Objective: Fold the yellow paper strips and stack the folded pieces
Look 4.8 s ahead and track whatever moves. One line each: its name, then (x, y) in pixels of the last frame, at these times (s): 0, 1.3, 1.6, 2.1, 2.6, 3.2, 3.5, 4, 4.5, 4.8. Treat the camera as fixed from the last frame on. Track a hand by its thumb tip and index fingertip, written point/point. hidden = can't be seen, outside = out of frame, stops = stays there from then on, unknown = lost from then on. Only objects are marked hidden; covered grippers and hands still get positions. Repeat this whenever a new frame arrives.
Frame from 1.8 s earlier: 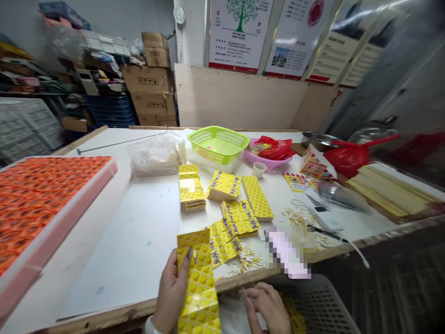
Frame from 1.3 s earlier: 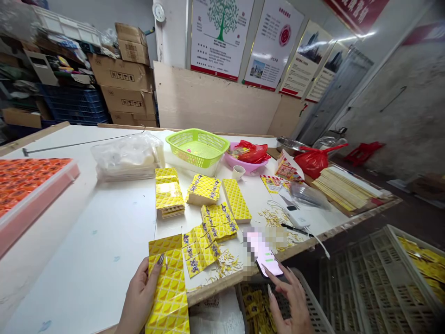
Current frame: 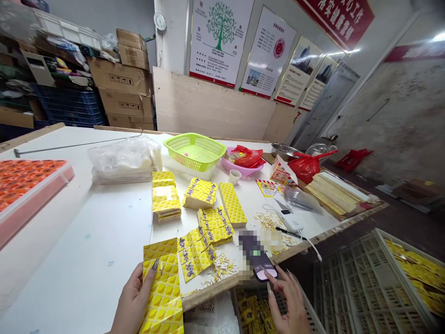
yellow patterned paper strip: (163, 290) (172, 308) (181, 316) (186, 326) (167, 324) (142, 270) (126, 268) stops
yellow slotted card with purple lettering: (196, 252) (196, 252) (196, 252) (196, 252) (196, 252) (193, 244) (180, 275) (167, 282) (162, 285) (176, 280)
left hand: (163, 269)/(160, 261) (173, 273)/(179, 270) (182, 288)/(187, 288) (189, 292)/(192, 302) (166, 292)/(176, 283) (143, 267)/(127, 246) (171, 269)/(168, 241) (150, 272)/(182, 254) (158, 266)/(160, 255) unknown
right hand: (270, 291)/(269, 281) (185, 315)/(183, 301) (188, 309)/(193, 293) (193, 313)/(175, 314) unknown

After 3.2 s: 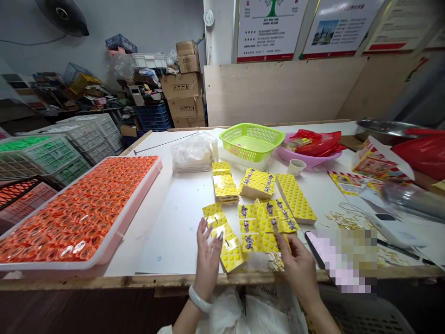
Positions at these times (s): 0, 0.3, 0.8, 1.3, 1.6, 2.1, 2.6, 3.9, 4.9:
yellow patterned paper strip: (225, 237) (218, 231) (218, 231) (218, 231) (218, 231) (218, 231) (218, 231) (229, 248) (226, 252)
yellow slotted card with purple lettering: (260, 228) (256, 249) (244, 252) (235, 254) (250, 254) (252, 254) (253, 255) (234, 226) (230, 221)
left hand: (218, 237)/(203, 219) (242, 244)/(234, 221) (224, 242)/(247, 235) (228, 240)/(226, 232) unknown
right hand: (274, 239)/(274, 250) (265, 260)/(271, 241) (257, 259)/(260, 238) (240, 275)/(257, 242) (252, 261)/(248, 258) (257, 262)/(254, 269) (254, 260)/(252, 265) (238, 218)/(243, 221) (238, 219)/(239, 221)

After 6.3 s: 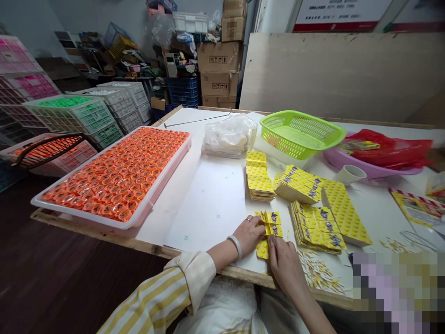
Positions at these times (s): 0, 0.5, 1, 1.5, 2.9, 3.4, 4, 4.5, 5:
yellow patterned paper strip: (264, 243) (265, 242) (268, 243) (270, 244) outside outside hidden hidden hidden
yellow slotted card with purple lettering: (273, 228) (275, 228) (275, 230) (273, 230) outside outside hidden hidden hidden
yellow patterned paper strip: (259, 173) (259, 173) (259, 173) (259, 173) (261, 171) (263, 170) (284, 240) (278, 235) (278, 235)
left hand: (265, 234)/(265, 234) (271, 245)/(270, 229) (266, 238)/(266, 233) (264, 237)/(269, 237) (256, 177)/(241, 175) (258, 174)/(245, 173) (271, 238)/(255, 242) (252, 223)/(253, 220) (267, 211)/(273, 206)
right hand: (273, 243)/(269, 248) (268, 253)/(268, 251) (282, 245)/(273, 233) (277, 244)/(265, 236) outside unknown

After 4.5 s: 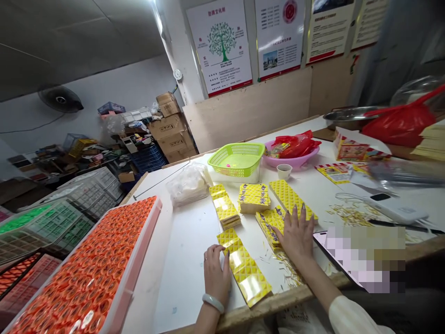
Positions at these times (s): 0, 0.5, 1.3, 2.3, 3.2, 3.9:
yellow slotted card with purple lettering: (274, 224) (264, 236) (251, 288) hidden (255, 303) (254, 288)
left hand: (227, 255)/(228, 251) (222, 239)/(232, 230) (240, 256)/(245, 256) unknown
right hand: (275, 223)/(285, 212) (275, 231)/(275, 234) (262, 286)/(251, 272) (299, 300)/(294, 284) (264, 308)/(261, 316) (264, 316)/(260, 286)

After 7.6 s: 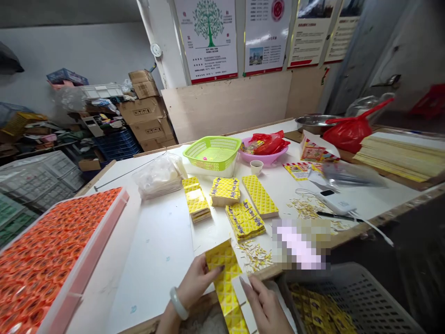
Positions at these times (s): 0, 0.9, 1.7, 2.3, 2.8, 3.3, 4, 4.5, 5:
yellow patterned paper strip: (227, 282) (228, 282) (234, 271) (238, 288) (235, 278) (226, 280) (210, 248) (223, 247) (223, 254)
yellow slotted card with purple lettering: (245, 302) (239, 303) (250, 289) (250, 298) (253, 285) (243, 291) (220, 252) (222, 240) (227, 257)
left hand: (225, 267)/(228, 258) (219, 267)/(223, 253) (235, 276)/(244, 265) (240, 283)/(244, 270) (216, 283)/(229, 275) (239, 298)/(242, 272) (192, 240)/(193, 230) (208, 235)/(205, 230) (220, 252)/(207, 223)
right hand: (248, 285)/(243, 291) (240, 290)/(234, 295) (250, 272)/(249, 283) (249, 274)/(245, 275) (250, 266)/(247, 261) (241, 270)/(240, 279) (216, 234)/(221, 245) (217, 225)/(222, 232) (221, 245)/(227, 252)

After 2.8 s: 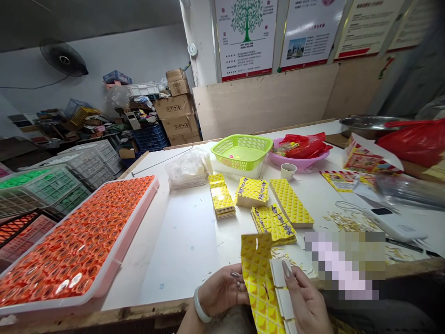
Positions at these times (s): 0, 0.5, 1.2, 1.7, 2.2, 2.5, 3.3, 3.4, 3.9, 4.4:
yellow patterned paper strip: (260, 283) (252, 283) (233, 246) (241, 248) (239, 255) (248, 255) (249, 263) (249, 263) (250, 266) (249, 259)
yellow slotted card with purple lettering: (284, 295) (274, 299) (245, 253) (247, 241) (252, 260) (251, 243) (247, 241) (246, 241) (243, 236) (243, 235)
left hand: (243, 283)/(257, 278) (271, 305)/(273, 279) (218, 235)/(218, 226) (232, 233)/(227, 228) (243, 253)/(230, 221) (238, 235)/(236, 234) (237, 241)/(234, 230) (236, 240)/(233, 229) (251, 267)/(238, 245) (244, 249)/(244, 250)
right hand: (282, 275)/(276, 268) (273, 276)/(269, 285) (243, 234)/(247, 246) (242, 225)/(247, 233) (246, 246)/(251, 254) (245, 227)/(250, 234) (238, 229)/(244, 232) stops

